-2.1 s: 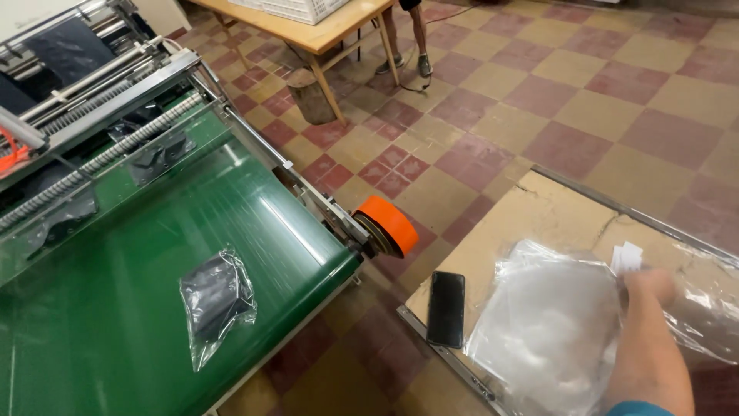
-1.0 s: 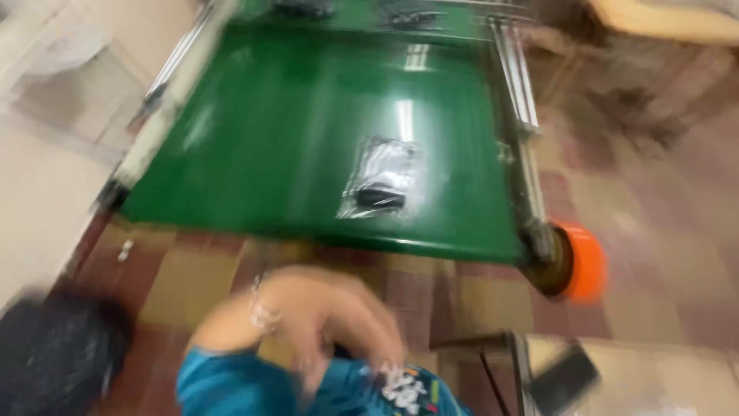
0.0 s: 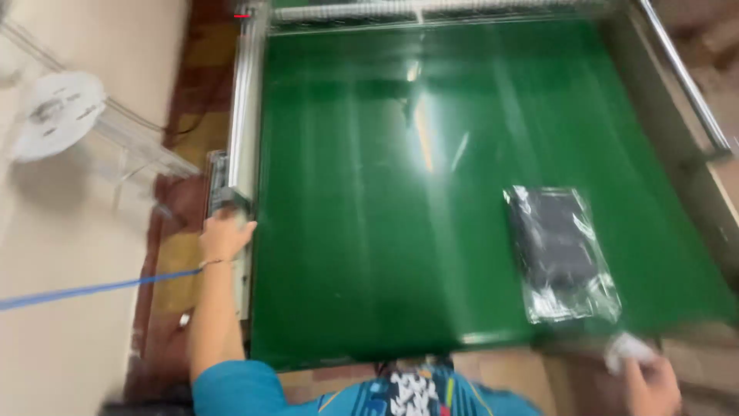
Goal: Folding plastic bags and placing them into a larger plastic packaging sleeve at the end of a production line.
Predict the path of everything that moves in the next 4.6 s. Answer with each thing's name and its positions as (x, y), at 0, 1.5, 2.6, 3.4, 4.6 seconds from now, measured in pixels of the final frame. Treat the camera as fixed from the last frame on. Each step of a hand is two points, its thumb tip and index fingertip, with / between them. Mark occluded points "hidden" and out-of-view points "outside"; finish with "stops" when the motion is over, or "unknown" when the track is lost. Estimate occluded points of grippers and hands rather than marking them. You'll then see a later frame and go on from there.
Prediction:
clear sleeve packed with folded black bags: (559, 252) (691, 408) (461, 236) (459, 229) (464, 251)
small white paper label: (629, 350) hidden (520, 313) (456, 249) (451, 231)
left hand: (255, 224)/(234, 216) (381, 256)/(378, 242) (465, 307)/(458, 286) (467, 287)/(464, 285) (432, 292)/(425, 289)
right hand: (627, 356)/(638, 356) outside (519, 315)/(523, 315) (457, 255)/(466, 243) (491, 298)/(494, 287)

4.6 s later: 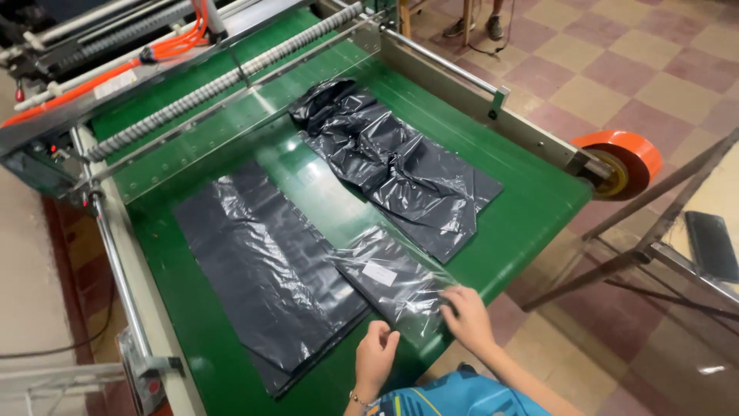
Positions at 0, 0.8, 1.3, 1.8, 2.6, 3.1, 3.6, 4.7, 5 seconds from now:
clear sleeve packed with folded black bags: (393, 283) (442, 325) outside outside hidden hidden hidden hidden hidden
small white paper label: (379, 273) (435, 324) (633, 408) outside hidden hidden hidden hidden hidden
stack of wrinkled black plastic bags: (404, 179) (404, 179) (404, 179) (404, 179) (404, 179) (404, 179) (404, 179) (404, 179) (499, 98)
left hand: (395, 334)/(389, 335) (486, 373)/(473, 382) outside outside outside outside outside (478, 305)/(477, 303) (452, 284)/(452, 283)
right hand: (443, 306)/(440, 295) (486, 317)/(470, 326) outside outside unknown

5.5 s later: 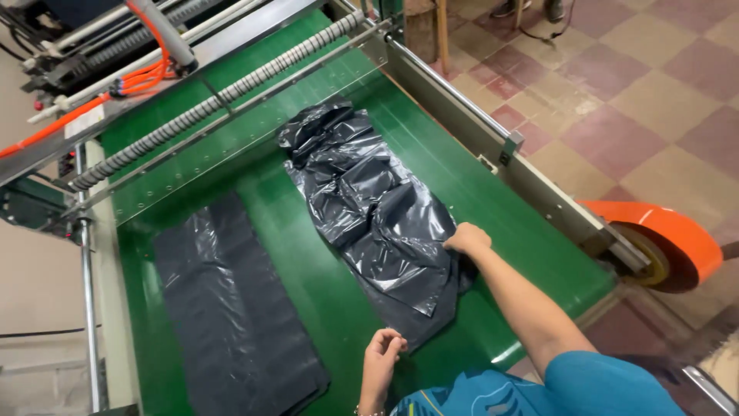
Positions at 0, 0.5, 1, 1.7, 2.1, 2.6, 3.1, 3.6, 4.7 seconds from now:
stack of wrinkled black plastic bags: (379, 229) (379, 231) (376, 221) (384, 218) (404, 249) (405, 258) (414, 253) (414, 259) (398, 234)
single black plastic bag: (376, 217) (376, 220) (373, 210) (380, 210) (400, 238) (397, 242) (377, 215) (376, 213) (239, 169)
left hand: (399, 340)/(399, 338) (403, 344)/(402, 342) (379, 315)/(375, 312) (379, 294)/(399, 289) (405, 313)/(402, 313) (394, 333)/(387, 332) (375, 259)/(371, 259) (372, 181)/(371, 173) (191, 213)/(184, 212)
right hand: (443, 246)/(458, 241) (445, 242)/(451, 239) (443, 229)/(441, 223) (452, 233)/(453, 229) (479, 265)/(481, 248) (476, 243)/(491, 222) (528, 275)/(531, 272) (525, 313)/(526, 300) (527, 308)/(528, 299)

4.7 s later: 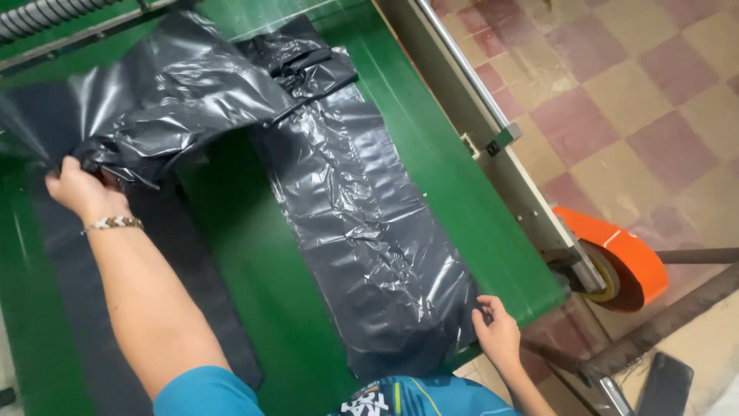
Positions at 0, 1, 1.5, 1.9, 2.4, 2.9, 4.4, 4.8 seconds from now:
stack of wrinkled black plastic bags: (358, 225) (341, 238) stops
single black plastic bag: (156, 102) (155, 138) stops
single black plastic bag: (300, 60) (300, 60) (283, 63) (288, 53) (364, 132) (394, 187) (358, 212) (348, 216)
left hand: (77, 160)/(66, 158) (339, 173)/(317, 143) (281, 100)/(251, 88) (252, 51)/(245, 40) (382, 222)/(380, 224) (340, 232)/(336, 236) (285, 177)/(285, 177) (275, 172)/(275, 169)
right hand: (477, 313)/(479, 303) (473, 285)/(477, 271) unknown

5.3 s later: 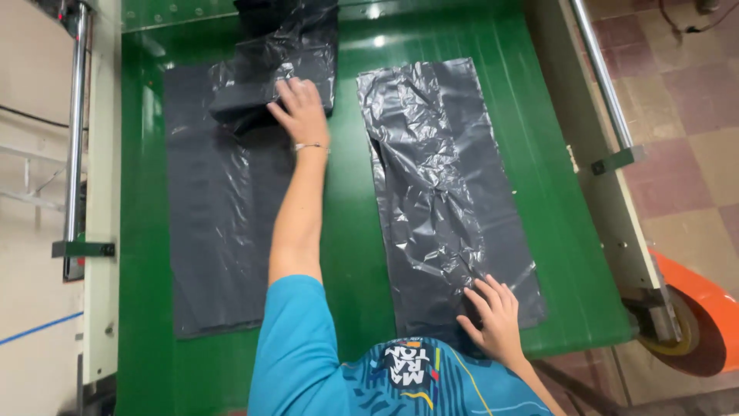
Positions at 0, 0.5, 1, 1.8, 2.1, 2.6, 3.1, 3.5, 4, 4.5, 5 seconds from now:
single black plastic bag: (281, 67) (300, 78) (433, 274) (456, 294) (449, 247) (464, 215) (432, 186) (435, 188) (433, 193) (434, 189) (439, 188)
left hand: (308, 93)/(304, 83) (310, 106)/(315, 94) (447, 327)/(457, 310) (450, 238)/(445, 250) (374, 173)/(375, 171) (496, 356)/(484, 359) (487, 303)/(483, 311) (490, 297)/(487, 280) (384, 133)/(369, 139) (375, 143)/(373, 145) (452, 208)/(442, 178)
right hand: (459, 316)/(467, 289) (471, 281)/(468, 269) (457, 243)/(453, 240) (512, 320)/(503, 306) (527, 216)/(518, 210) (479, 52)/(480, 45) (470, 86)/(476, 81) (467, 104)/(496, 66) (490, 244)/(507, 239) (497, 247)/(513, 233) (505, 265)/(530, 248)

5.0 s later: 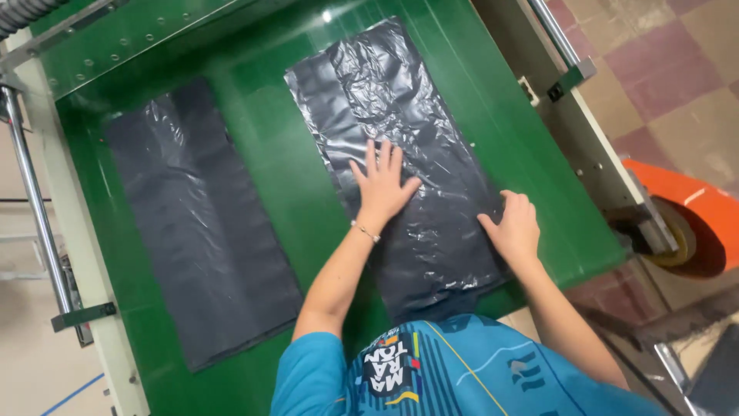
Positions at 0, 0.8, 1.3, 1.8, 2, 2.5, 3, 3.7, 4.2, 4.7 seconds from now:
stack of wrinkled black plastic bags: (398, 173) (403, 205) (412, 226) (430, 281) (410, 216) (411, 177) (404, 166) (419, 218) (413, 236) (413, 236)
left hand: (413, 179)/(395, 150) (431, 238)/(417, 204) (407, 319)/(396, 274) (395, 328)/(389, 309) (354, 237)/(351, 239) (365, 202)/(367, 204) (349, 199)/(352, 199) (335, 212)/(339, 217) (435, 218)/(422, 193) (406, 284)/(384, 243)
right hand: (482, 221)/(504, 196) (478, 231)/(491, 219) (479, 211)/(484, 188) (529, 250)/(506, 244) (500, 174)/(470, 186) (430, 107)/(450, 92) (410, 80)/(411, 74) (491, 214)/(486, 215) (409, 212)/(401, 188) (429, 204)/(432, 173)

